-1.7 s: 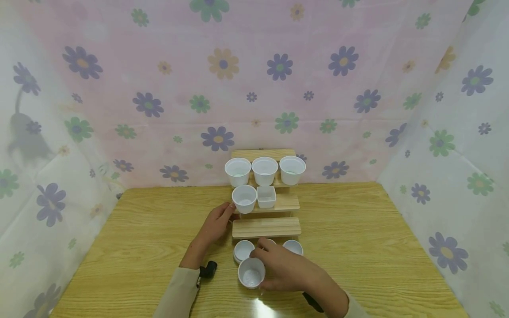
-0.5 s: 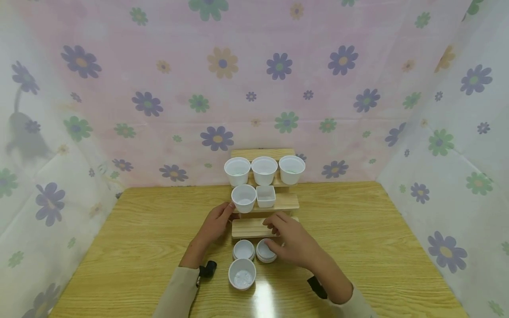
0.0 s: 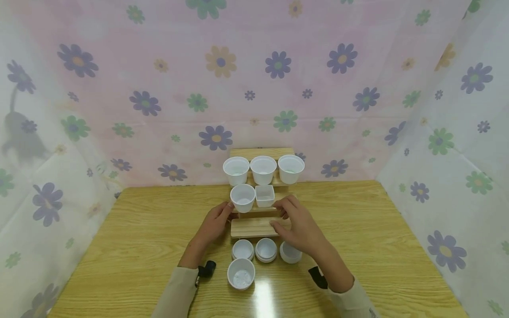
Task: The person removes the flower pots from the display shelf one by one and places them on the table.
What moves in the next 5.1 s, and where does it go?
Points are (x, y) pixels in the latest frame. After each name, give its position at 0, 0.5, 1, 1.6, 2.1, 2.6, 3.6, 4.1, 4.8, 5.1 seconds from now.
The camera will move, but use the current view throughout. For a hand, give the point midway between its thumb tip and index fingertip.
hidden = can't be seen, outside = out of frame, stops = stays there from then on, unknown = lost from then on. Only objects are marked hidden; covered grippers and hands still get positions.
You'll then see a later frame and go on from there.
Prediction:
square white flower pot: (265, 195) (265, 195) (264, 195) (269, 201) (269, 206) (269, 219) (270, 250) (268, 262) (267, 271) (267, 273)
right hand: (267, 216) (268, 204) (265, 203) (268, 208) (265, 206) (265, 222) (266, 253) (265, 265) (264, 273) (264, 276)

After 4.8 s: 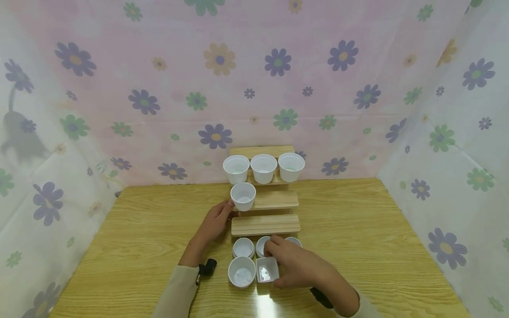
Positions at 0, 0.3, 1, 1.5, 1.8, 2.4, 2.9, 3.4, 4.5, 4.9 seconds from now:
right hand: (264, 272) (265, 275) (266, 273) (261, 258) (259, 244) (256, 219) (251, 206) (247, 201) (241, 196) (242, 196)

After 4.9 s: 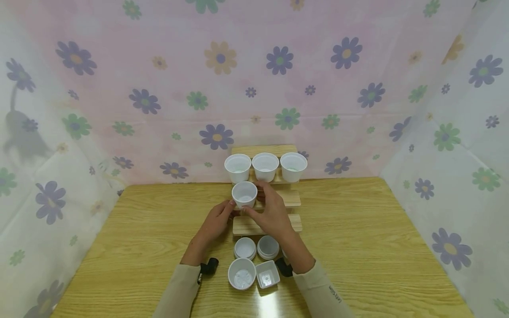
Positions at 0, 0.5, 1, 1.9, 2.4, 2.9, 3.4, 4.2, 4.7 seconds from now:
round white flower pot: (244, 194) (246, 194) (251, 197) (264, 207) (273, 217) (277, 230) (287, 245) (301, 270) (303, 275)
right hand: (243, 196) (244, 197) (247, 199) (261, 209) (270, 219) (275, 231) (285, 245) (296, 271) (297, 276)

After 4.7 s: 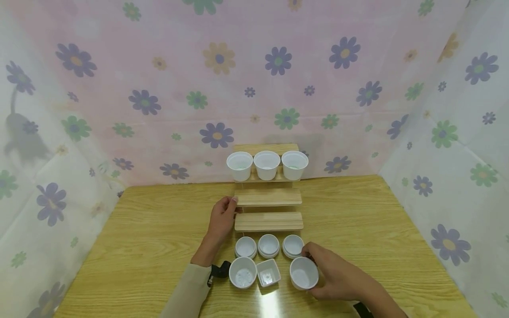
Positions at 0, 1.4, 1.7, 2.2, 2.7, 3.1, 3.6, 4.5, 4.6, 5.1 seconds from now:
right hand: (298, 274) (294, 274) (293, 273) (293, 270) (293, 261) (296, 248) (297, 233) (295, 204) (295, 202) (299, 184)

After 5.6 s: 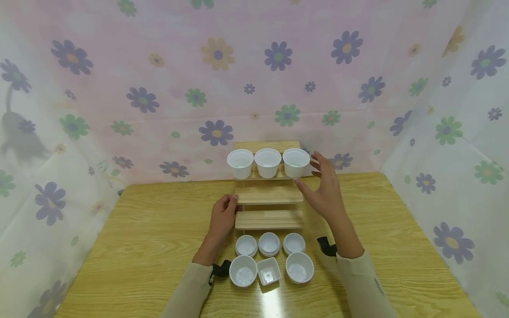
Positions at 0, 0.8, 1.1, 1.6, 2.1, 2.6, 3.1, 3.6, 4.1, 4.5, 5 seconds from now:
round white flower pot: (296, 163) (296, 162) (296, 162) (297, 162) (299, 163) (304, 166) (306, 169) (310, 180) (311, 192) (316, 204) (321, 216)
right hand: (299, 167) (296, 163) (296, 163) (295, 164) (296, 166) (301, 168) (303, 170) (307, 177) (303, 192) (308, 203) (313, 216)

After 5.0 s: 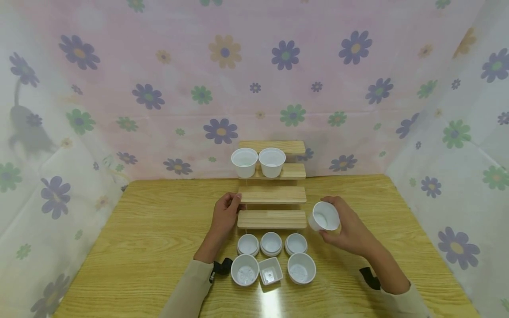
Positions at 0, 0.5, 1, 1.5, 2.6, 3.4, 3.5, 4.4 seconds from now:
round white flower pot: (324, 217) (324, 233) (323, 240) stops
right hand: (316, 217) (316, 234) (315, 241) (314, 243) (310, 220) (309, 199) (308, 198) (301, 187)

